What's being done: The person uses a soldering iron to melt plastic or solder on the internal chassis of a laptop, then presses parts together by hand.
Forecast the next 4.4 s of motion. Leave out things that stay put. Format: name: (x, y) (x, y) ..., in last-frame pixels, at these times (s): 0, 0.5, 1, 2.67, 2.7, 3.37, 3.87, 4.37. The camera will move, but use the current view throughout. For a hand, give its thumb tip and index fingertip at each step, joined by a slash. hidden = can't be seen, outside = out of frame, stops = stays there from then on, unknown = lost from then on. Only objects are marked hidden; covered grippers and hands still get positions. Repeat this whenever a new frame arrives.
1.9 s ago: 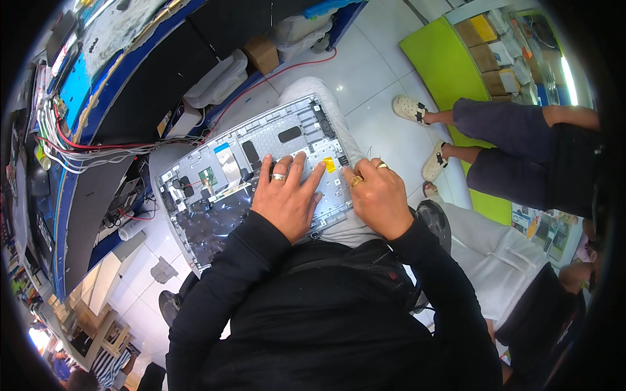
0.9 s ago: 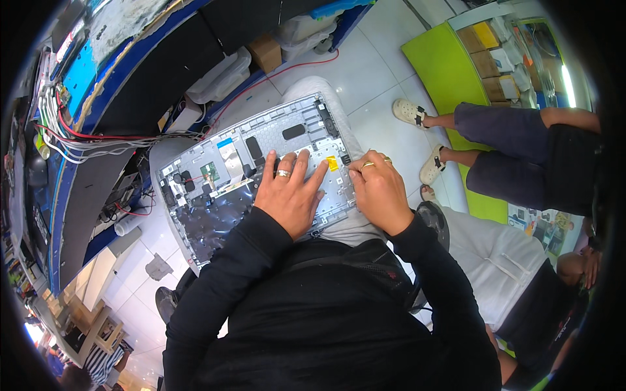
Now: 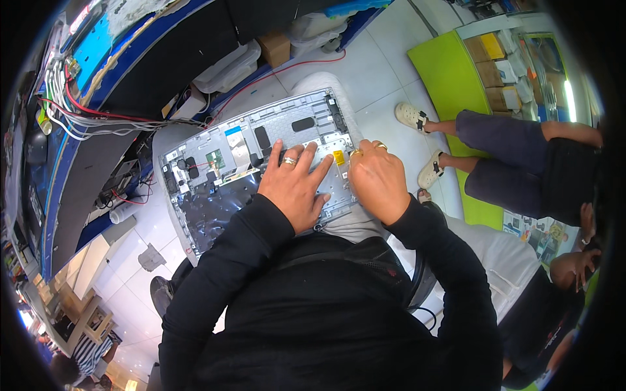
left hand: (324, 193)/(329, 156) (315, 195)/(319, 160) (312, 194)/(316, 160) (308, 195)/(327, 174) (308, 195)/(327, 174) (307, 198)/(328, 177) (316, 200)/(328, 177) (319, 203)/(330, 178)

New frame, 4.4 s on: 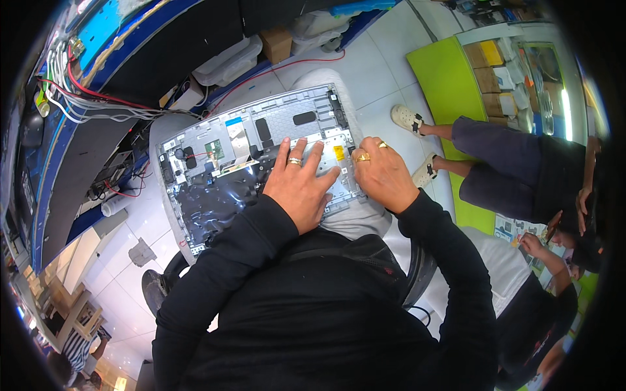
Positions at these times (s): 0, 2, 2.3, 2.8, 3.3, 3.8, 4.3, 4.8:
silver laptop chassis panel: (261, 161) (263, 163) (264, 163) (277, 158) (303, 172) (348, 151) (401, 225) (243, 237)
right hand: (360, 165)/(362, 161) (371, 188)/(362, 176) (364, 180)/(369, 168) (390, 199)/(394, 195) (377, 224)/(356, 227) (432, 193)/(427, 179) (450, 111)/(432, 50) (179, 196)/(156, 175)

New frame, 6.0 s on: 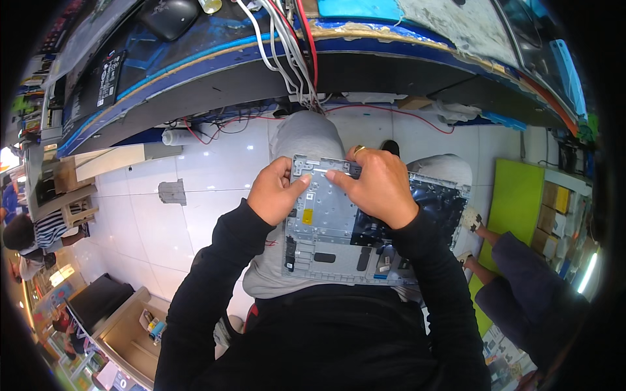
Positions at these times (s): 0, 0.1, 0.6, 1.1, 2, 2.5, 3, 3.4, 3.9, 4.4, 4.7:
silver laptop chassis panel: (372, 223) (370, 222) (421, 242) (409, 237) (403, 197) (398, 224) (360, 249) (351, 243) (367, 222) (365, 213) (362, 213)
grey corded soldering iron: hidden hidden hidden hidden hidden hidden hidden (392, 190) (395, 167) (386, 160) (383, 165)
left hand: (310, 181)/(304, 172) (313, 178)/(307, 165) (332, 182)/(323, 163) (321, 171)/(311, 154) (302, 139)/(294, 126) (301, 163)/(291, 147) (287, 197)/(281, 181) (288, 197)/(285, 181) (309, 176)/(305, 164) (311, 172)/(306, 160) (309, 171)/(304, 161)
right hand: (336, 175)/(353, 164) (335, 174)/(351, 163) (414, 172)/(425, 153) unknown

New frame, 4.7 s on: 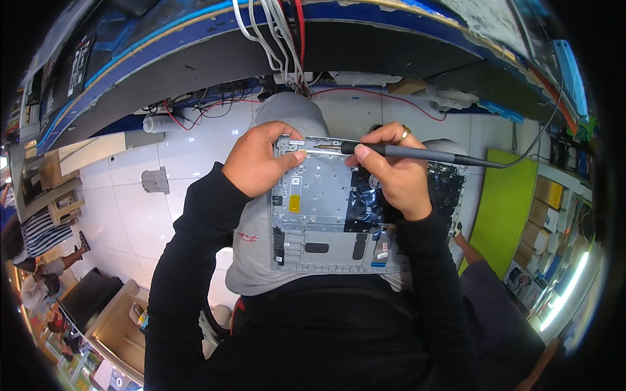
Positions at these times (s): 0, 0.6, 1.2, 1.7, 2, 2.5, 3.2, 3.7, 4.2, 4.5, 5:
grey corded soldering iron: (393, 151) (385, 153) (384, 149) (384, 148) (385, 149) (386, 153) (386, 154) (395, 165) (407, 162) (392, 167) (385, 168)
right hand: (358, 150)/(363, 144) (349, 149)/(355, 150) (347, 146)/(351, 149) (345, 145)/(350, 148) (347, 145)/(351, 148) (347, 148)/(352, 151) (346, 149)/(351, 151) (358, 159)/(364, 158) (374, 155)/(379, 154) (354, 164)/(361, 157) (349, 163)/(355, 157)

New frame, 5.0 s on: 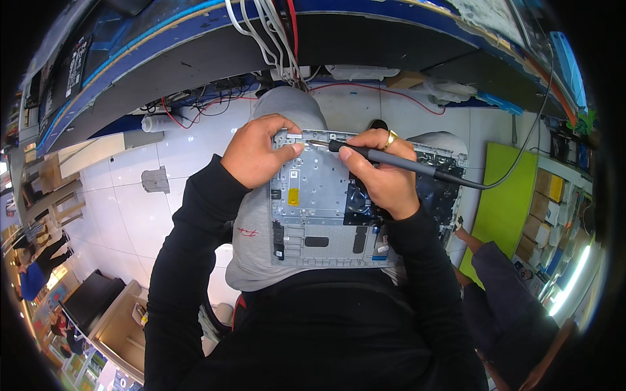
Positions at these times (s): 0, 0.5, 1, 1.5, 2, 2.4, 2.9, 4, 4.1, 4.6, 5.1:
grey corded soldering iron: (381, 156) (385, 153) (387, 155) (382, 146) (377, 160) (376, 165) (387, 159) (410, 147) (410, 147) (398, 147) (393, 146)
right hand: (344, 152)/(351, 146) (346, 148)/(351, 145) (348, 149)/(355, 148) (342, 143)/(347, 142) (338, 155)/(346, 150) (337, 159)/(345, 151) (347, 153)/(356, 148) (369, 139)/(378, 137) (369, 140)/(378, 136) (349, 141)/(358, 138) (345, 141)/(351, 137)

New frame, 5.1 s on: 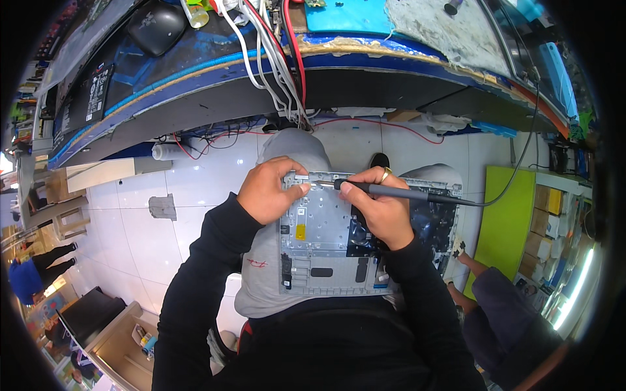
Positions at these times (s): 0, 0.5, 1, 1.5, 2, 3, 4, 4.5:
silver laptop chassis panel: (366, 236) (364, 236) (371, 237) (369, 237) (368, 239) (354, 249) (350, 245) (350, 245)
grey corded soldering iron: (383, 190) (392, 190) (405, 187) (405, 189) (405, 192) (383, 220) (350, 225) (352, 222)
right hand: (343, 188)/(349, 184) (355, 186)/(360, 182) (370, 181)/(376, 179) (371, 183)/(377, 181) (371, 186)/(377, 184) (352, 219)/(358, 212) (311, 226)/(318, 220) (313, 224)/(317, 219)

